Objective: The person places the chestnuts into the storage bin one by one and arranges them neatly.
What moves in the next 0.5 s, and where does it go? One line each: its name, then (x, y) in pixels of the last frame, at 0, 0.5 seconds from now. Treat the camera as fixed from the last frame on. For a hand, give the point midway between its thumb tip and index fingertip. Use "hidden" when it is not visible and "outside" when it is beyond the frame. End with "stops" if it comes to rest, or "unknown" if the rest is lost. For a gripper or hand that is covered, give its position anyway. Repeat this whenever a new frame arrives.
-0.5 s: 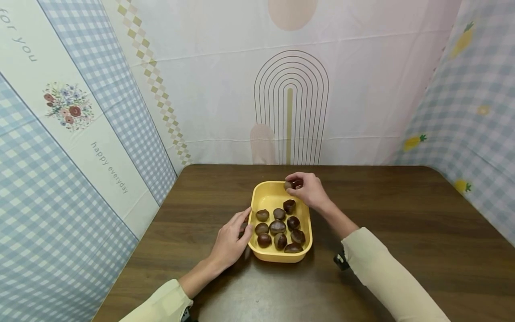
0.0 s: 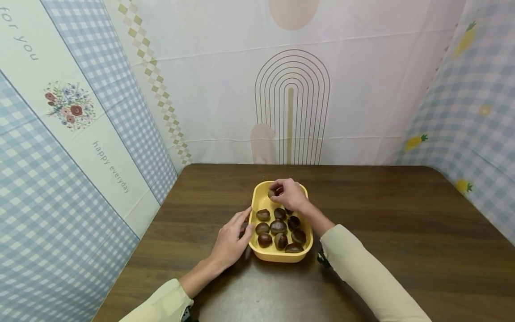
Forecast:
brown chestnut: (272, 193) (266, 207)
right hand: (272, 194) (266, 204)

